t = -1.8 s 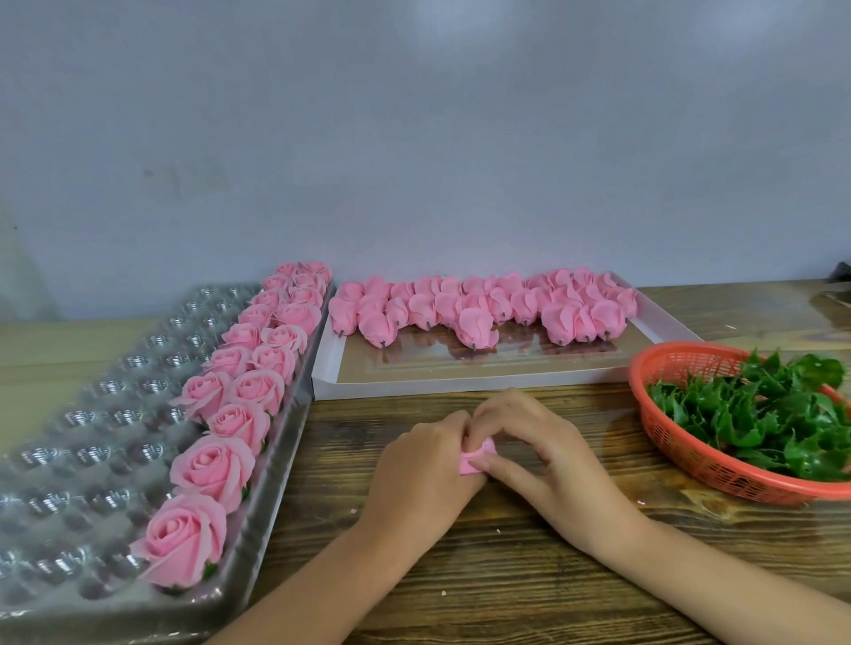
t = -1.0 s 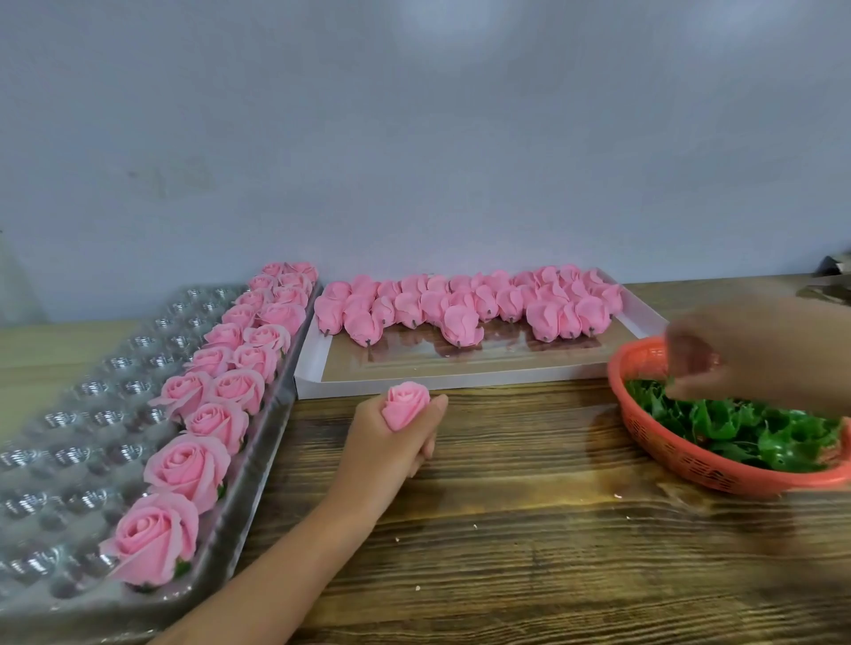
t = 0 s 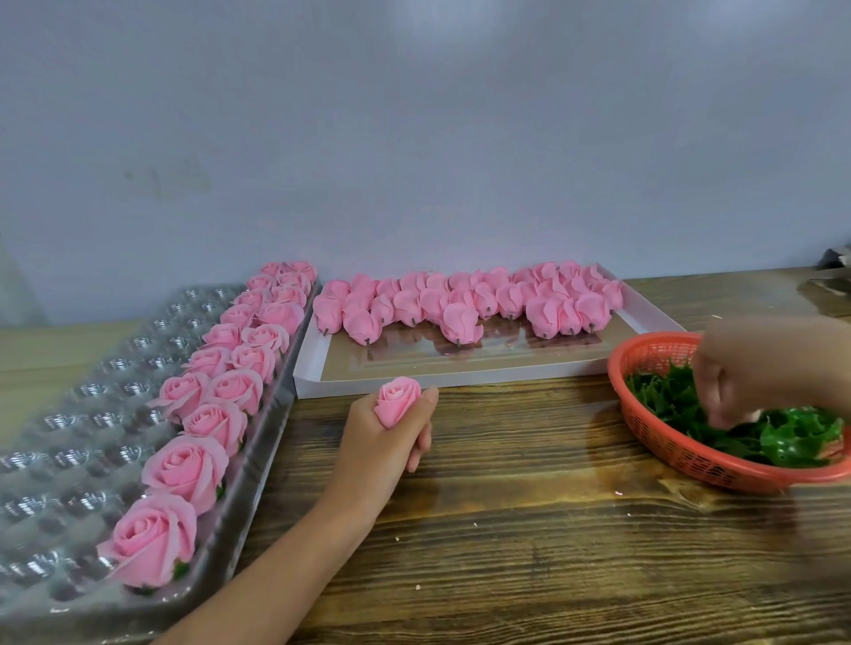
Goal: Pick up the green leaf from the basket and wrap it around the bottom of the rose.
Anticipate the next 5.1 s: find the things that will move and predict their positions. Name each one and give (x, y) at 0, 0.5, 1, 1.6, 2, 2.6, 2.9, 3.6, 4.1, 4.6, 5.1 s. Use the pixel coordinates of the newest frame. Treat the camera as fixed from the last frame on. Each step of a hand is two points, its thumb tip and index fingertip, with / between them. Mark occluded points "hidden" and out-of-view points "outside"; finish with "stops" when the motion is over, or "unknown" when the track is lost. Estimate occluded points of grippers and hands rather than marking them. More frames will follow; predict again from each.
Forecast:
pink rose head: (398, 402) (399, 401) (391, 401) (388, 405) (421, 418) (415, 411) (419, 411) (423, 414) (439, 424) (430, 418) (426, 417)
green leaf calyx: hidden hidden (691, 319) (450, 472) (437, 473) (445, 454) (449, 446) (451, 451) (447, 476) (450, 457) (449, 451)
left hand: (434, 386)/(428, 427) (437, 388)/(430, 424) (427, 382)/(431, 431) (419, 381)/(422, 425) (458, 393)/(473, 431) (452, 385)/(455, 430) (445, 391)/(460, 423) (459, 397)/(472, 432) (480, 407)/(492, 423) (469, 401)/(488, 418) (453, 406)/(482, 414)
right hand: (715, 418)/(728, 423) (722, 387)/(712, 388) (663, 300)/(673, 318) (433, 487)/(447, 475) (427, 492)/(439, 455) (440, 456)/(456, 438) (445, 448)/(460, 436) (456, 455)/(458, 435) (451, 469)/(451, 445) (459, 447)/(446, 435) (457, 452)/(439, 435)

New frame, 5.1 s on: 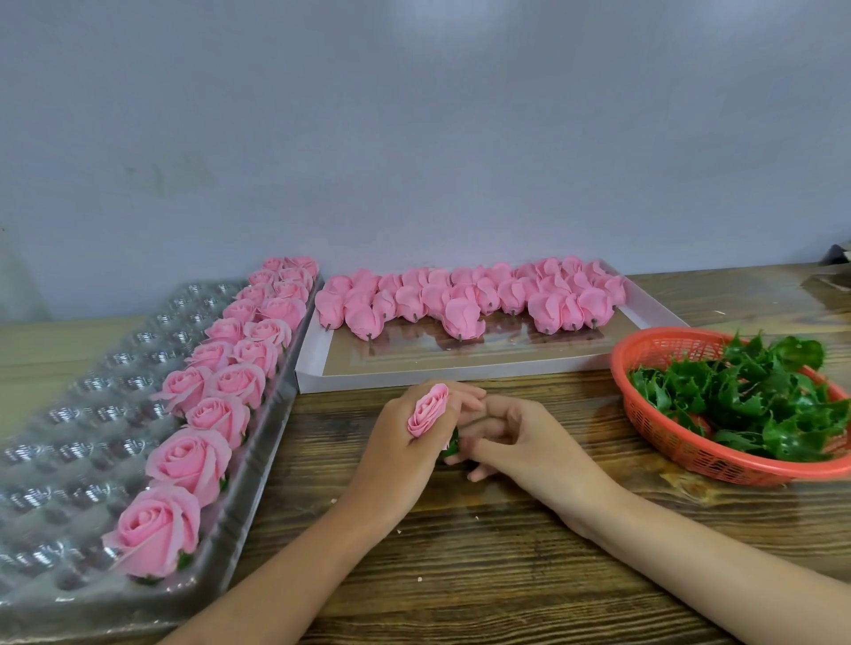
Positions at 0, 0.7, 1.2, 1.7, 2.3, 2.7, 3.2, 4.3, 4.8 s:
green leaf calyx: (451, 446) (454, 448) (456, 450) (457, 442) (459, 431) (444, 448) (437, 467) hidden hidden
left hand: (455, 401)/(484, 409) (468, 399)/(494, 423) (463, 399)/(488, 418) (474, 402)/(499, 404) (464, 384)/(489, 357) (450, 383)/(487, 398) (457, 392)/(449, 445) (469, 393)/(476, 405) (484, 403)/(484, 434)
right hand: (458, 447)/(441, 429) (461, 447)/(449, 434) (464, 445)/(448, 433) (463, 438)/(444, 428) (454, 455)/(451, 401) (446, 459)/(456, 433) (439, 476)/(441, 463) (453, 455)/(425, 436) (437, 463)/(424, 416)

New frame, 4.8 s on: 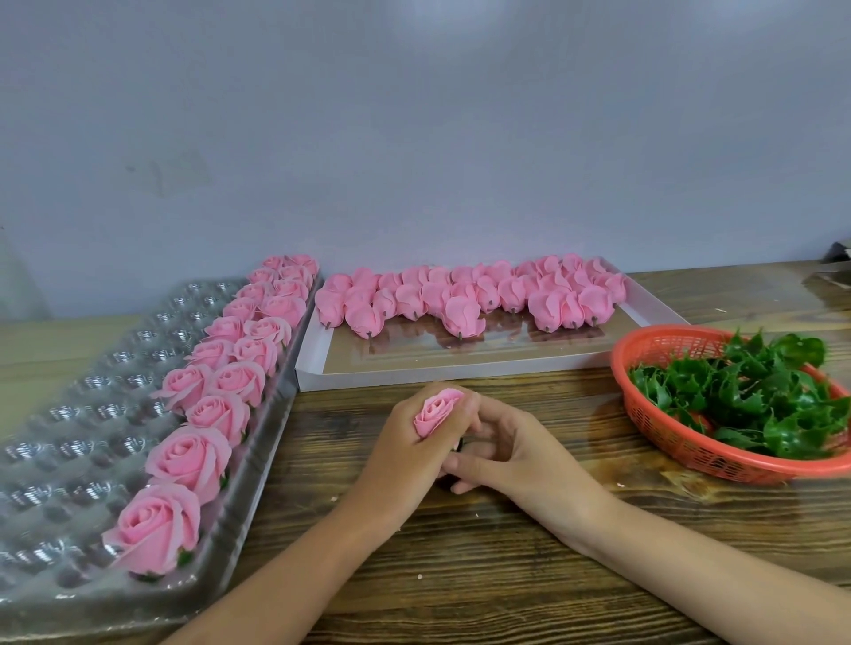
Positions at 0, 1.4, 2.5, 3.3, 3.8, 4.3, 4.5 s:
pink rose head: (437, 412) (454, 437) (472, 451) (475, 446) (450, 434) (436, 425) (444, 432)
left hand: (484, 401)/(484, 431) (505, 458)/(475, 468) (506, 452)/(502, 471) (504, 451)/(495, 466) (483, 451)/(479, 460) (490, 444)/(483, 454) (497, 449)/(481, 448)
right hand: (437, 460)/(423, 414) (447, 440)/(438, 434) (434, 465)/(433, 454) (437, 451)/(437, 453) (437, 450)/(421, 423) (461, 423)/(445, 409) (458, 410)/(466, 443)

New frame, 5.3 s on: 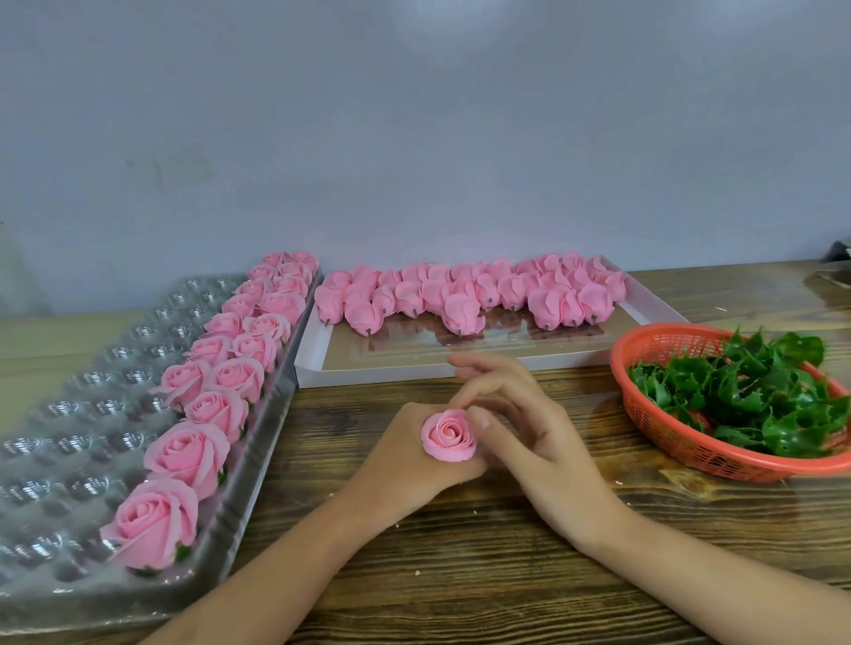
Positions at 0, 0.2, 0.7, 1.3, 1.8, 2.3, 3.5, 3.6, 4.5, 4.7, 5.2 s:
pink rose head: (449, 435) (448, 441) (449, 440) (452, 435) (461, 441) (465, 447) (444, 429) (446, 430) (456, 433) (464, 441) (453, 433)
left hand: (494, 459)/(483, 463) (497, 460)/(502, 458) (495, 456)/(507, 450) (503, 457)/(514, 449) (495, 452)/(487, 467) (494, 450)/(487, 465) (485, 450)/(465, 448) (486, 452)/(473, 446) (503, 455)/(502, 448) (485, 449)/(478, 447) (470, 454)/(481, 419)
right hand: (463, 409)/(449, 408) (451, 423)/(425, 420) (451, 427)/(423, 424) (444, 434)/(428, 422) (432, 455)/(426, 445) (432, 458)/(426, 455) (469, 398)/(442, 381) (464, 405)/(438, 382) (436, 444)/(432, 428) (434, 449)/(432, 452) (429, 451)/(415, 398)

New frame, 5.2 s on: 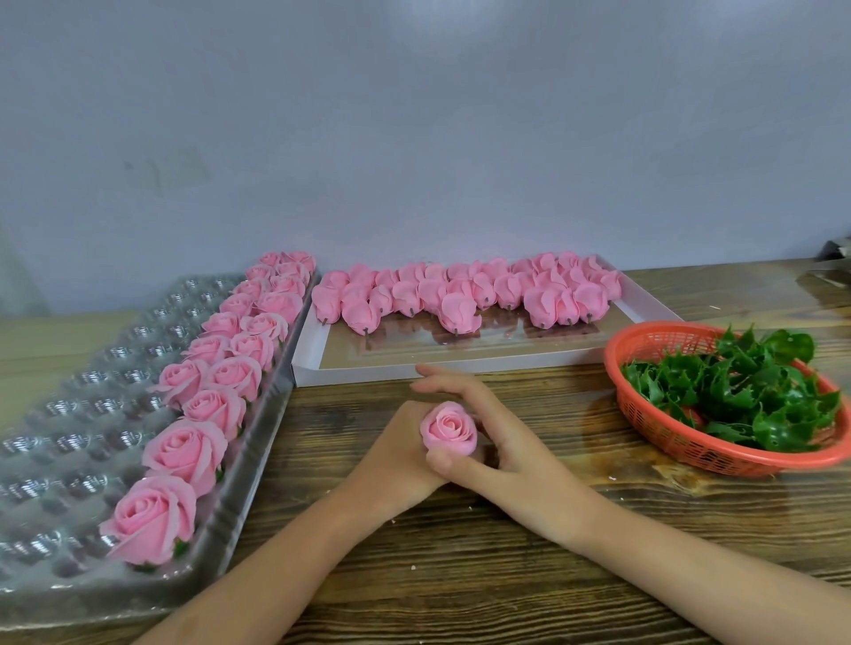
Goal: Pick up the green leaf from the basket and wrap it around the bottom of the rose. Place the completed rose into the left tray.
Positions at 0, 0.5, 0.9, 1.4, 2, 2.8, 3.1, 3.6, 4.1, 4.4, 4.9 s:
pink rose head: (448, 430) (448, 432) (462, 453) (457, 446) (423, 410) (141, 300) (118, 402) (145, 410) (151, 415) stops
green leaf calyx: hidden hidden hidden hidden hidden (127, 336) (133, 428) hidden hidden hidden hidden
left hand: (465, 451)/(476, 416) (486, 455)/(465, 451) (500, 471)/(497, 476) (502, 466)/(502, 462) (478, 433)/(444, 454) (180, 344)/(176, 290) (133, 456)/(129, 398) (150, 458)/(166, 394) (152, 468)/(149, 403) (147, 469)/(143, 394) (152, 467)/(147, 403)
right hand: (424, 447)/(410, 395) (457, 401)/(430, 396) (448, 407)/(437, 396) (465, 387)/(446, 401) (456, 409)/(431, 393) (465, 401)/(442, 396) (465, 400)/(442, 395) (466, 404)/(441, 401) stops

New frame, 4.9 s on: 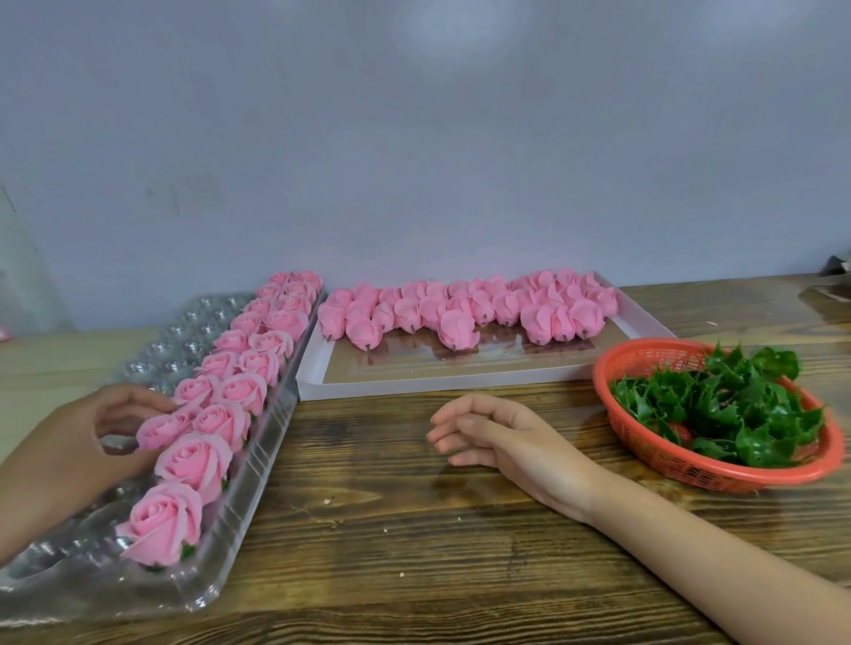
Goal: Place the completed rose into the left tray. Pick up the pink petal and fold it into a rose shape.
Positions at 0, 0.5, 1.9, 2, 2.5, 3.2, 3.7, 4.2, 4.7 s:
pink rose bud: (586, 318) (586, 318) (586, 318) (586, 318) (586, 318) (591, 326) (534, 271) (455, 381) (431, 421)
left hand: (164, 475)/(162, 414) (323, 493)/(344, 464) (459, 464)/(438, 481) (460, 464)/(434, 481) (459, 455)/(436, 473) (458, 448)/(436, 467) (457, 451)/(437, 471) (456, 441)/(438, 453) (453, 447)/(455, 422)
right hand: (457, 420)/(433, 420) (456, 420)/(435, 422) (462, 426)/(430, 416) (461, 421)/(430, 409) (587, 303)/(591, 305) (572, 320)/(589, 321) (525, 275)/(528, 243) (444, 385)/(444, 360) (413, 434)/(418, 396)

